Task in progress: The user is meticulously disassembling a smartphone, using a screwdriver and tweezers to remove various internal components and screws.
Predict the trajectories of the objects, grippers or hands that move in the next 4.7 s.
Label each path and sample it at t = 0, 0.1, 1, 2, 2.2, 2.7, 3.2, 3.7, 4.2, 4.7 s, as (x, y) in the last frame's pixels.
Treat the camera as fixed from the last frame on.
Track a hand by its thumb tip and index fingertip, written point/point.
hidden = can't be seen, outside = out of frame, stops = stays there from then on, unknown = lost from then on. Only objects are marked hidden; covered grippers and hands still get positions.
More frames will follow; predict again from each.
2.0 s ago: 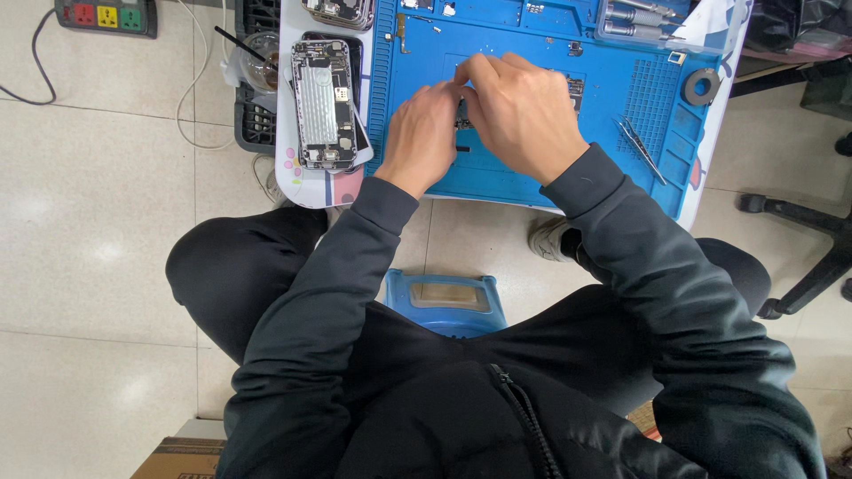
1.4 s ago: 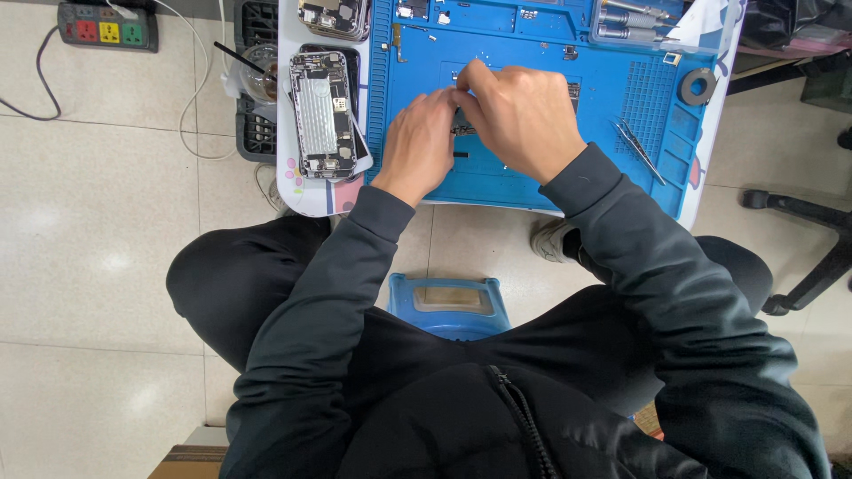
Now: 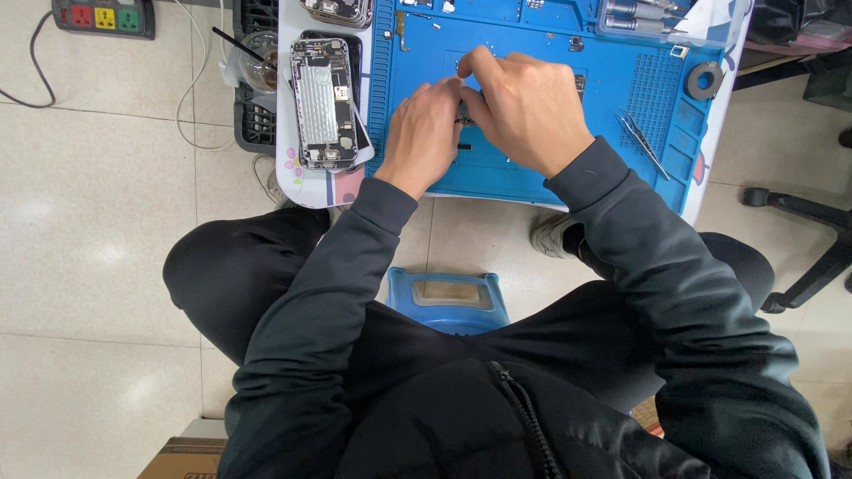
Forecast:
left hand: (452, 119)/(459, 98) (450, 119)/(453, 108) (455, 117)/(461, 98) (452, 119)/(458, 100) (453, 119)/(458, 103) (451, 117)/(460, 100) (450, 121)/(458, 80) (451, 125)/(460, 81) (442, 121)/(462, 97) (443, 122)/(459, 98)
right hand: (462, 82)/(469, 71) (477, 86)/(469, 67) (476, 92)/(472, 80) (478, 94)/(474, 82) (473, 92)/(476, 84) (468, 86)/(469, 68) (462, 84)/(468, 73) (466, 94)/(481, 101) (468, 91)/(462, 85) (462, 89)/(480, 88)

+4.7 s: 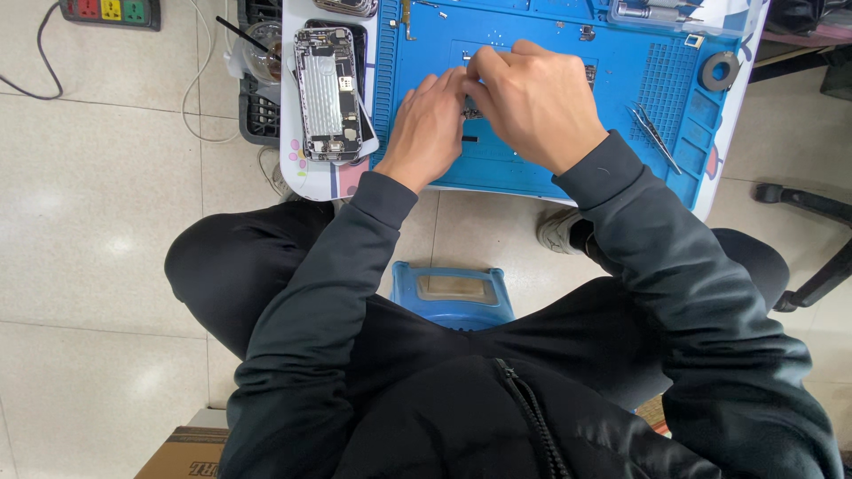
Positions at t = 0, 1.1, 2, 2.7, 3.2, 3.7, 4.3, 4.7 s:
silver phone housing: (471, 106) (472, 103) (473, 99) (471, 101) (475, 100) (492, 98) (507, 98) (522, 99)
blue precision screwdriver: hidden hidden hidden hidden hidden (536, 80) (531, 116) (521, 127)
left hand: (449, 113)/(466, 89) (451, 112)/(469, 78) (461, 113)/(466, 91) (460, 114)/(465, 90) (463, 113)/(465, 84) (462, 117)/(462, 99) (456, 104)/(483, 85) (487, 121)/(496, 90)
right hand: (468, 78)/(487, 77) (475, 76)/(474, 63) (487, 72)/(479, 62) (486, 77)/(479, 69) (484, 82)/(480, 73) (513, 83)/(516, 73) (529, 112)/(531, 107) (517, 126)/(529, 121)

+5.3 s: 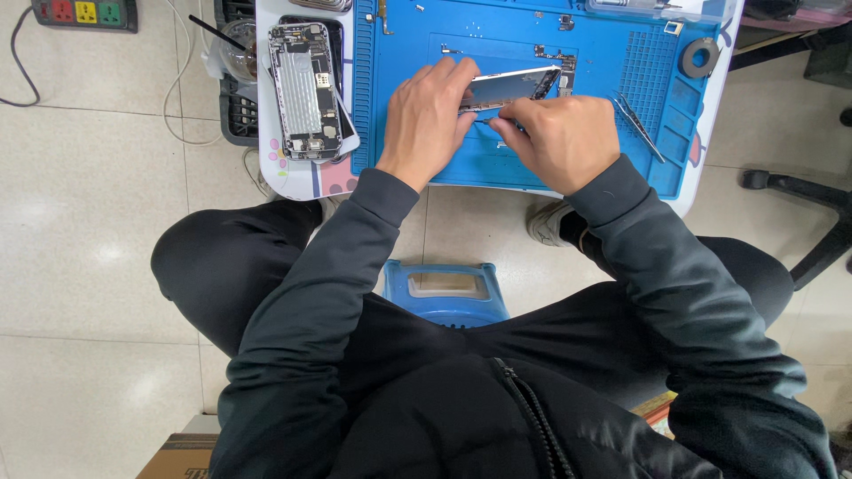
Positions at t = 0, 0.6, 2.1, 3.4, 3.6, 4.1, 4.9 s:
blue precision screwdriver: (501, 121) (532, 113) (694, 105) (691, 118) stops
curved metal tweezers: (638, 128) (638, 128) (638, 128) (588, 113) (565, 111) (554, 105) (514, 111)
left hand: (472, 117)/(468, 88) (455, 108)/(467, 83) (478, 115)/(466, 97) (455, 113)/(466, 84) (452, 110)/(468, 83) (449, 109)/(462, 89) (463, 107)/(461, 90)
right hand: (496, 122)/(507, 116) (526, 118)/(526, 102) (687, 117)/(702, 116) (575, 116)/(574, 102) (557, 110)/(554, 103) (542, 115)/(540, 104) (498, 116)/(504, 110)

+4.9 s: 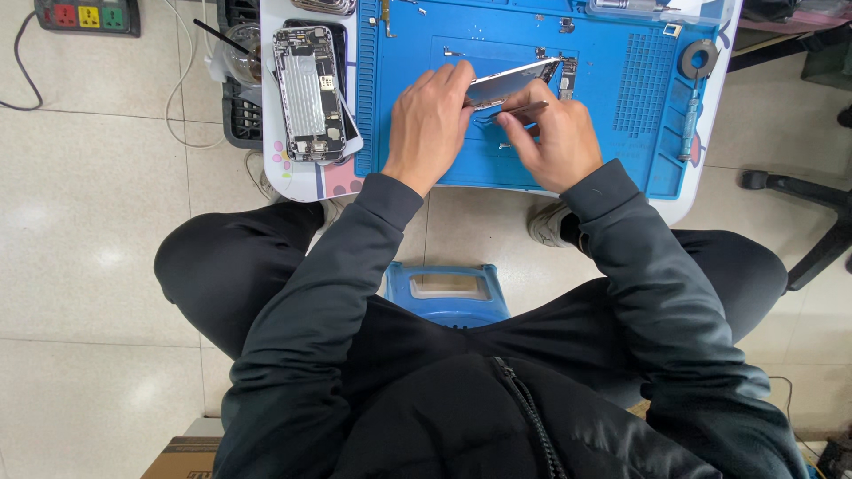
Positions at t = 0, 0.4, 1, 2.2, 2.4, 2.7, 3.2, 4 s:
curved metal tweezers: (516, 112) (515, 112) (661, 49) (688, 48) (704, 42) (566, 104) (513, 121) (515, 124)
left hand: (466, 109)/(463, 92) (465, 109)/(463, 92) (465, 108)/(464, 91) (467, 110)/(464, 92) (465, 109)/(465, 91) (465, 110)/(463, 94) (465, 110)/(463, 91) (438, 113)/(469, 84)
right hand: (501, 117)/(507, 111) (501, 118)/(507, 112) (643, 39)/(648, 41) (673, 39)/(675, 45) (692, 30)/(696, 36) (553, 108)/(555, 95) (504, 120)/(500, 114) (506, 122)/(504, 117)

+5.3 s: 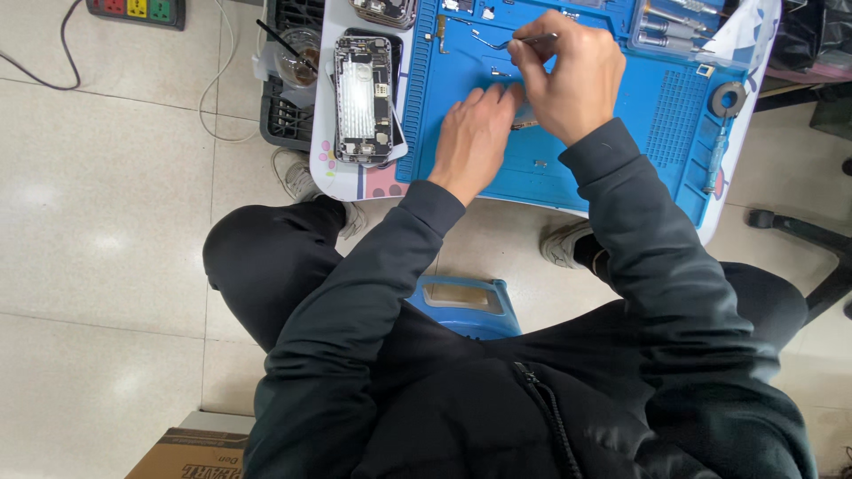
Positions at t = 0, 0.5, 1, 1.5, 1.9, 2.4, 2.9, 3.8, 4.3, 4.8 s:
silver phone housing: (524, 112) (521, 117) (526, 113) (548, 108) stops
curved metal tweezers: (520, 41) (494, 19) (522, 21) (680, 107) (590, 138) (560, 132) (558, 131) (557, 130) (554, 130) (566, 127)
right hand: (514, 41)/(519, 35) (484, 19)/(490, 14) (511, 22)/(521, 13) (667, 104)/(674, 102) (579, 138)/(578, 130) (555, 134)/(551, 127) (553, 132)/(549, 124) (554, 126)/(548, 128) (550, 124)/(546, 127) (561, 122)/(558, 124)

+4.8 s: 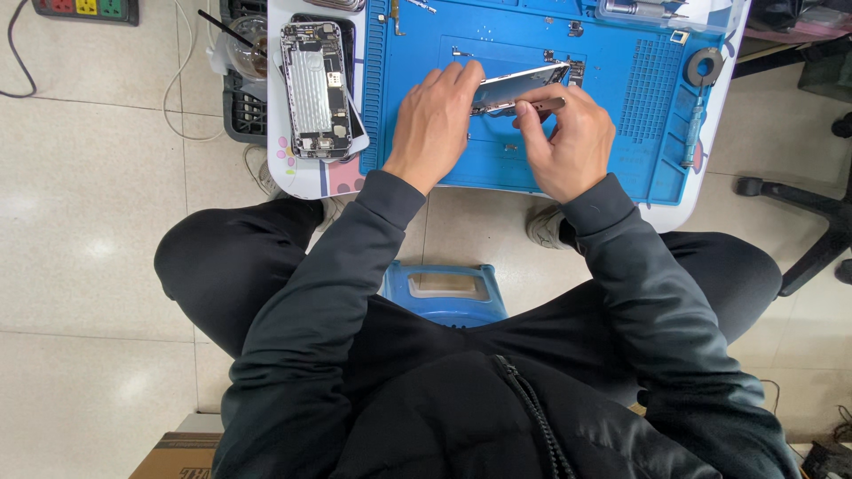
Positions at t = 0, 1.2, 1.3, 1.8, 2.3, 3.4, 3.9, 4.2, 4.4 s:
silver phone housing: (511, 88) (512, 89) (512, 88) (502, 95) (496, 97) (498, 96) (504, 91) stops
curved metal tweezers: (527, 108) (530, 113) (546, 104) outside outside outside outside outside outside
left hand: (446, 107)/(467, 94) (443, 105)/(468, 94) (447, 102)/(468, 92) (447, 106)/(471, 87) (454, 104)/(473, 82) (471, 108)/(472, 84) (471, 112)/(469, 88) (446, 100)/(465, 95) (446, 103)/(466, 96)
right hand: (522, 102)/(519, 104) (525, 108)/(522, 105) (538, 99)/(534, 100) outside (450, 0)/outside outside outside outside outside

